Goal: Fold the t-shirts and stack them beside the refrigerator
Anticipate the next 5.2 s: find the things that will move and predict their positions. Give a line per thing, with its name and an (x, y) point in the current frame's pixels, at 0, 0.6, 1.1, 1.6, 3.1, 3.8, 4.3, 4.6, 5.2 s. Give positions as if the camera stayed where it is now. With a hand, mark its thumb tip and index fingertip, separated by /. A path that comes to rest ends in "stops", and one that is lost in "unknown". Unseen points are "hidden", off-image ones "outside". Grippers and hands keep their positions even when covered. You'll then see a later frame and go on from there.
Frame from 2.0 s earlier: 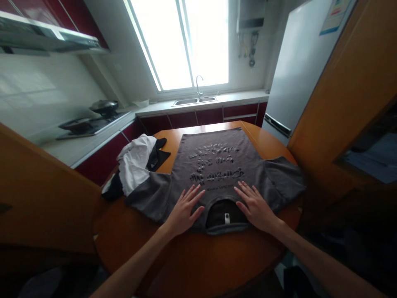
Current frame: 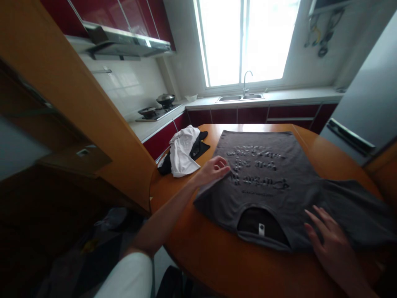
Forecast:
gray t-shirt with lettering: (259, 172) (255, 172) (253, 168) (253, 166) (257, 169) stops
left hand: (224, 164)/(221, 163) (226, 176)/(226, 166) (225, 176)/(226, 166) (225, 175)/(226, 166) (233, 188)/(236, 175) (234, 192)/(238, 178) (229, 182)/(233, 173) (215, 171)/(217, 165) (218, 173)/(220, 165)
right hand: (307, 227)/(304, 212) (315, 223)/(310, 212) outside outside (282, 180)/(289, 171) (279, 181)/(283, 171) (288, 176)/(288, 170) (296, 170)/(295, 171) (309, 165)/(306, 163)

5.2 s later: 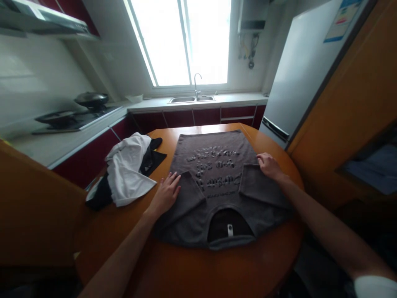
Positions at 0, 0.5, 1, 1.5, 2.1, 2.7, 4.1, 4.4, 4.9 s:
left hand: (180, 186)/(182, 177) (189, 192)/(189, 180) (188, 191)/(187, 179) (189, 191)/(188, 179) (199, 195)/(198, 182) (206, 205)/(207, 189) (203, 198)/(195, 181) stops
right hand: (257, 159)/(255, 158) (257, 168)/(259, 159) (243, 173)/(247, 164) (241, 173)/(244, 164) (235, 184)/(236, 173) (235, 184)/(235, 174) unknown

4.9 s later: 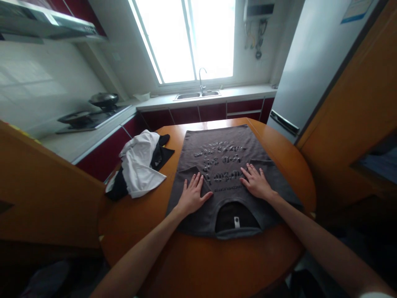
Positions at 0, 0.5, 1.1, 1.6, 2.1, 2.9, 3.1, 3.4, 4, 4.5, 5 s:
left hand: (211, 192)/(203, 176) (206, 191)/(205, 177) (168, 234)/(185, 228) (161, 238)/(168, 218) (179, 219)/(183, 199) (193, 182)/(185, 168) (197, 183)/(190, 172) (196, 183)/(189, 170) (187, 219)/(195, 208) (172, 227)/(196, 220) (169, 224)/(178, 219)
right hand: (242, 178)/(242, 169) (246, 176)/(245, 168) (288, 216)/(283, 207) (296, 216)/(291, 196) (300, 188)/(301, 172) (264, 166)/(271, 156) (260, 169)/(265, 161) (260, 170)/(266, 161) (272, 187)/(266, 181) (291, 213)/(272, 207) (298, 211)/(286, 205)

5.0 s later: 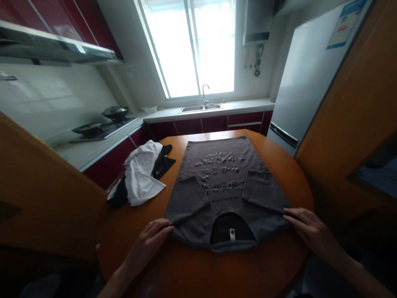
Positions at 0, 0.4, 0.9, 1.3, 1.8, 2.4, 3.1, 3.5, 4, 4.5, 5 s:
gray t-shirt with lettering: (223, 180) (222, 184) (221, 193) (221, 185) (221, 179) stops
left hand: (164, 233)/(174, 229) (159, 239)/(169, 239) (151, 229)/(154, 232) (176, 190)/(176, 191) (177, 177)/(176, 177) (190, 177)/(190, 171) (226, 186)/(224, 175) unknown
right hand: (296, 225)/(283, 218) (299, 228)/(287, 225) (298, 206)/(293, 209) (265, 180)/(266, 182) (263, 168)/(265, 170) (259, 166)/(261, 165) (230, 179)/(231, 170) (249, 172)/(254, 165) (246, 176)/(251, 169) (251, 174)/(252, 167) (251, 173)/(254, 165)

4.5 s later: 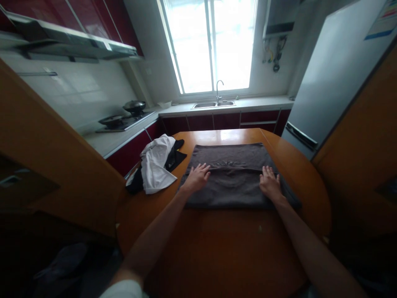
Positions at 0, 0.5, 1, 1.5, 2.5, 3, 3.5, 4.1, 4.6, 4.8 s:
left hand: (210, 173)/(210, 167) (201, 181)/(199, 171) (215, 194)/(219, 182) (217, 199)/(221, 187) (218, 199)/(221, 188) (216, 197)/(220, 186) (201, 185)/(200, 177) (201, 184)/(200, 176) (201, 183)/(200, 176) (199, 182)/(199, 175)
right hand: (263, 175)/(264, 167) (263, 173)/(266, 166) (233, 184)/(234, 173) (235, 184)/(236, 174) (254, 175)/(263, 170) (260, 173)/(269, 168) (266, 174)/(273, 170) (267, 172)/(273, 167) (263, 173)/(268, 167) (263, 174)/(268, 169)

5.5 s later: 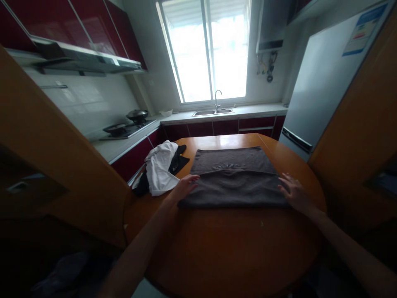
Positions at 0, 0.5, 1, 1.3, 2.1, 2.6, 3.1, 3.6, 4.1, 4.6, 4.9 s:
gray t-shirt with lettering: (232, 176) (232, 176) (233, 177) (234, 183) (237, 191) (234, 188) (234, 188) (233, 189) (234, 188) (233, 185) (232, 156)
left hand: (197, 185)/(199, 179) (182, 206)/(187, 201) (182, 201)/(186, 201) (179, 206)/(183, 205) (184, 173)/(183, 172) (192, 168)/(190, 170) (192, 168)/(191, 168) (226, 175)/(224, 168) (198, 172)/(193, 173) (194, 166)/(191, 165) (180, 153)/(178, 148)
right hand: (280, 186)/(278, 178) (299, 206)/(287, 196) (296, 201)/(289, 197) (303, 203)/(296, 199) (284, 167)/(282, 166) (275, 167)/(274, 166) (271, 164)/(272, 163) (244, 171)/(246, 165) (267, 166)/(271, 168) (270, 158)/(273, 155) (287, 141)/(290, 135)

